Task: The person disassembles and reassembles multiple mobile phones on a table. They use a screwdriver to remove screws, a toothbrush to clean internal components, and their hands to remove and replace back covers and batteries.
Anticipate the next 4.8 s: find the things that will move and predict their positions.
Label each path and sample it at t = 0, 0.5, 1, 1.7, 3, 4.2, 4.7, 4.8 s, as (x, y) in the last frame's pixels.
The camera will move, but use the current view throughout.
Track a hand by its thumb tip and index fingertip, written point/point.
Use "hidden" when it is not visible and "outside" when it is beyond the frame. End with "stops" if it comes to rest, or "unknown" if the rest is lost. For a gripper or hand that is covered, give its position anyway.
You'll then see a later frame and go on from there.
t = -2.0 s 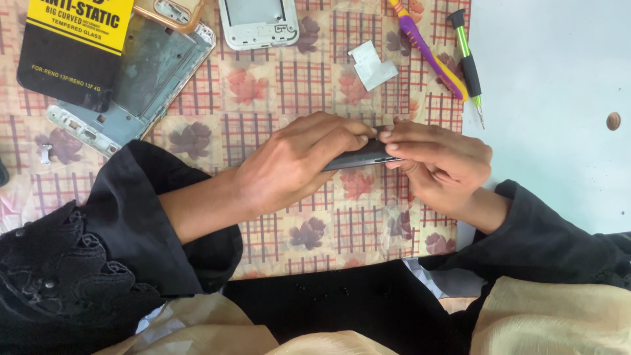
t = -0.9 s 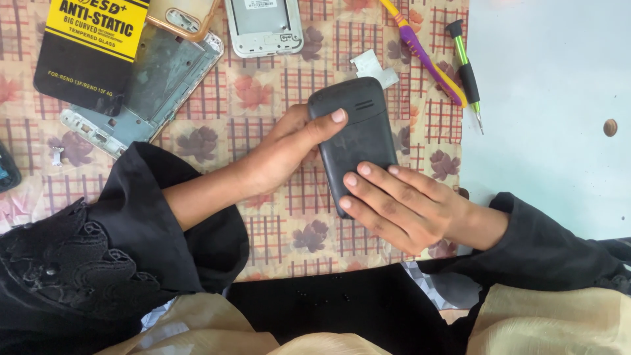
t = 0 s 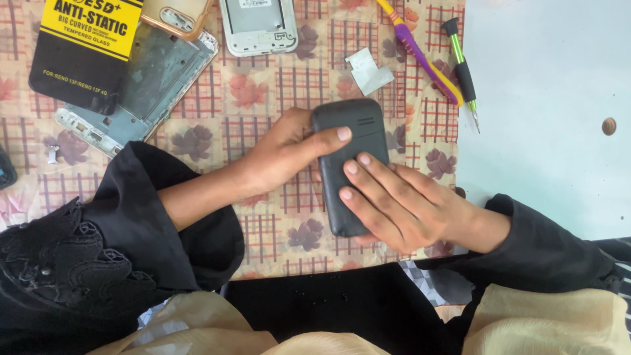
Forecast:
black phone body with blue circuit board: (353, 166) (342, 128) (348, 156) (355, 163) (344, 134) (366, 185) (365, 194) (365, 192)
black phone back cover: (357, 187) (374, 204) (435, 21) (396, 46) stops
black plastic inner phone housing: (352, 160) (340, 123) (348, 152) (355, 159) (346, 131) (370, 183) (370, 192) (371, 190)
left hand: (343, 137)/(350, 149) (328, 109)/(345, 109) (356, 151)/(360, 110) (360, 158)/(365, 115) (333, 134)/(340, 51) (369, 220)/(395, 111) (372, 222)/(388, 172) (372, 222)/(388, 171)
right hand: (354, 234)/(346, 185) (383, 229)/(375, 229) (468, 43)/(451, 29) (373, 168)/(380, 98) (348, 202)/(356, 184) (373, 195)/(409, 125) (369, 179)/(391, 129) (367, 177)/(389, 128)

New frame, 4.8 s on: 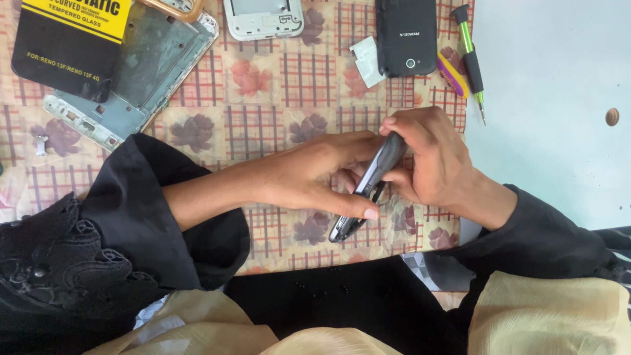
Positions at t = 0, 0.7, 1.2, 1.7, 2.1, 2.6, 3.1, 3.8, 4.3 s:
black phone body with blue circuit board: (367, 187) (356, 165) (361, 154) (356, 159) (356, 158) (345, 151) (343, 151) (340, 151) (338, 148)
black plastic inner phone housing: (373, 185) (482, 99) (503, 92) stops
yellow and purple toothbrush: (448, 69) (448, 69) (448, 69) (452, 66) (474, 16) (450, 101) (402, 179) (395, 159) (417, 141)
left hand: (374, 218)/(389, 166) (353, 171)/(382, 116) (358, 152)/(361, 74) (357, 155)/(362, 114) (351, 140)/(352, 117) (345, 122)/(349, 100) (336, 104)/(335, 99) stops
right hand: (369, 172)/(391, 121) (493, 68)/(495, 23) (512, 65)/(510, 36) (449, 70)/(448, 42) (488, 53)/(482, 25) (474, 114)/(469, 100) (446, 188)/(417, 181) (432, 181)/(408, 179) (454, 171)/(424, 158)

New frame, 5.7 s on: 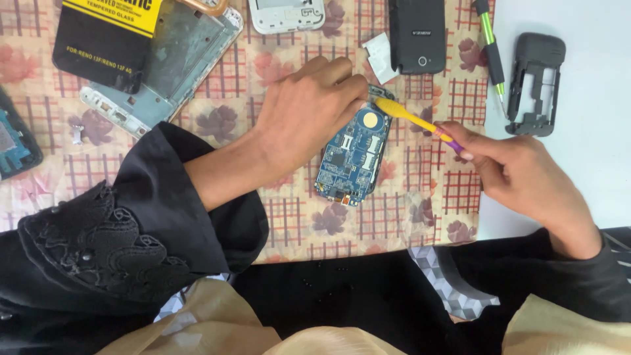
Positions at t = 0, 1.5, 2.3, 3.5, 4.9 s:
black phone body with blue circuit board: (353, 148) (366, 144) (366, 147) stops
black plastic inner phone housing: (535, 85) (535, 85) (535, 85) (535, 85) (545, 94)
yellow and purple toothbrush: (449, 139) (476, 36) stops
left hand: (360, 101)/(354, 93) (361, 101)/(364, 93) (356, 99)/(369, 85) (364, 108)/(372, 94) (363, 101)/(360, 94)
right hand: (481, 159)/(447, 128) (362, 211)/(359, 193) (350, 208)/(354, 195) (398, 147)/(401, 132) (539, 76)/(554, 38)

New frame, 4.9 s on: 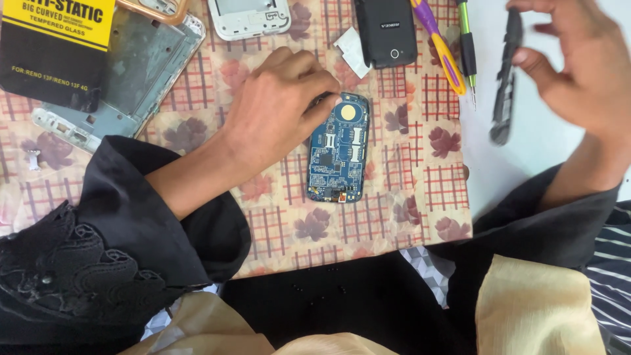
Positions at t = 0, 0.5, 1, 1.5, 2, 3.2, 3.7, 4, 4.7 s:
black phone body with blue circuit board: (338, 147) (343, 156) (343, 156) (334, 161) (329, 163) (329, 108) (338, 104) (337, 114) (346, 165)
black plastic inner phone housing: (507, 77) (348, 150) (343, 151) (334, 158) (332, 160) (333, 103) (341, 99) (339, 110) (349, 163)
left hand: (333, 99)/(330, 92) (341, 81)/(331, 84) (345, 115)/(339, 84) (329, 148)/(328, 96) (318, 156)/(309, 106) (319, 96)/(323, 78) (338, 118)/(334, 112) (331, 109)/(336, 101) (344, 133)/(347, 129)
right hand: (501, 59)/(511, 21) (349, 128)/(351, 90) (355, 134)/(352, 96) (350, 141)/(356, 91) (340, 147)/(348, 100) (357, 135)/(350, 103) (360, 132)/(357, 118) (367, 127)/(361, 119) (369, 130)/(358, 126)

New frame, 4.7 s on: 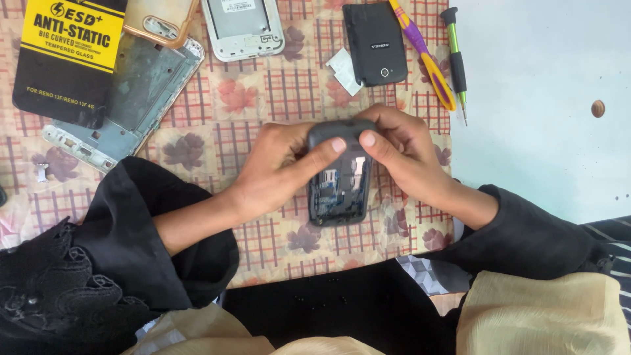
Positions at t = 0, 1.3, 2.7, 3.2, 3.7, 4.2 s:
black phone body with blue circuit board: (340, 173) (314, 112) (327, 155) (323, 149) (331, 150) (329, 148)
black phone back cover: (376, 43) (376, 43) (370, 77) (345, 177) (330, 167) (327, 165)
black plastic inner phone housing: (340, 171) (313, 110) (327, 152) (323, 144) (331, 144) (328, 142)
left hand: (337, 142)/(341, 138) (300, 102)/(286, 55) (320, 135)/(321, 103) (317, 121)/(319, 97) (310, 106)/(319, 98) (312, 109)/(319, 91)
right hand: (362, 139)/(352, 135) (359, 155)/(360, 137) (364, 123)/(388, 30) (355, 227)/(341, 153) (333, 217)/(331, 146) (326, 211)/(330, 154)

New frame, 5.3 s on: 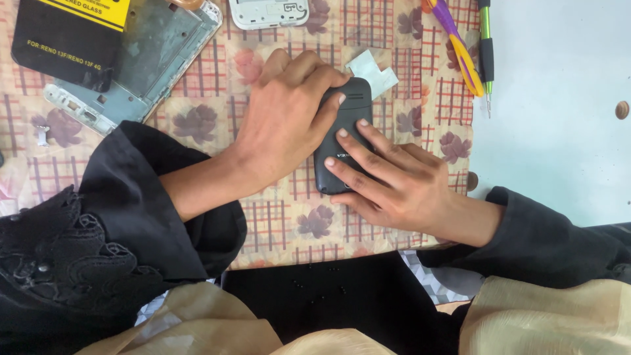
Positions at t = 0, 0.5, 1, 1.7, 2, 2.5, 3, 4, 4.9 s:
black phone body with blue circuit board: (343, 137) (346, 140) (332, 104) hidden hidden hidden hidden hidden hidden
black phone back cover: (343, 152) (346, 155) (337, 122) hidden hidden hidden hidden hidden hidden
black plastic inner phone housing: (344, 131) (346, 135) (330, 99) hidden hidden hidden hidden hidden hidden
white Samsung tablet with loose back cover: hidden hidden hidden hidden hidden hidden (31, 113) (287, 222) (332, 166)
grey metal phone chassis: (140, 62) (140, 62) (140, 62) (140, 62) (140, 62) (140, 62) (140, 62) (140, 62) (188, 35)
left hand: (335, 97)/(339, 81) (344, 106)/(345, 77) (337, 89)/(323, 41) (234, 133)/(191, 92) (215, 151)/(164, 115) (200, 176)/(141, 147) (196, 193)/(132, 165) (259, 194)/(211, 159) (199, 93)/(220, 56)
right hand: (333, 195)/(331, 163) (345, 208)/(330, 170) (359, 175)/(344, 159) (351, 177)/(341, 138) (353, 176)/(340, 144) (355, 176)/(342, 146) (353, 178)/(340, 148) (341, 302)/(300, 280) (328, 272)/(300, 265)

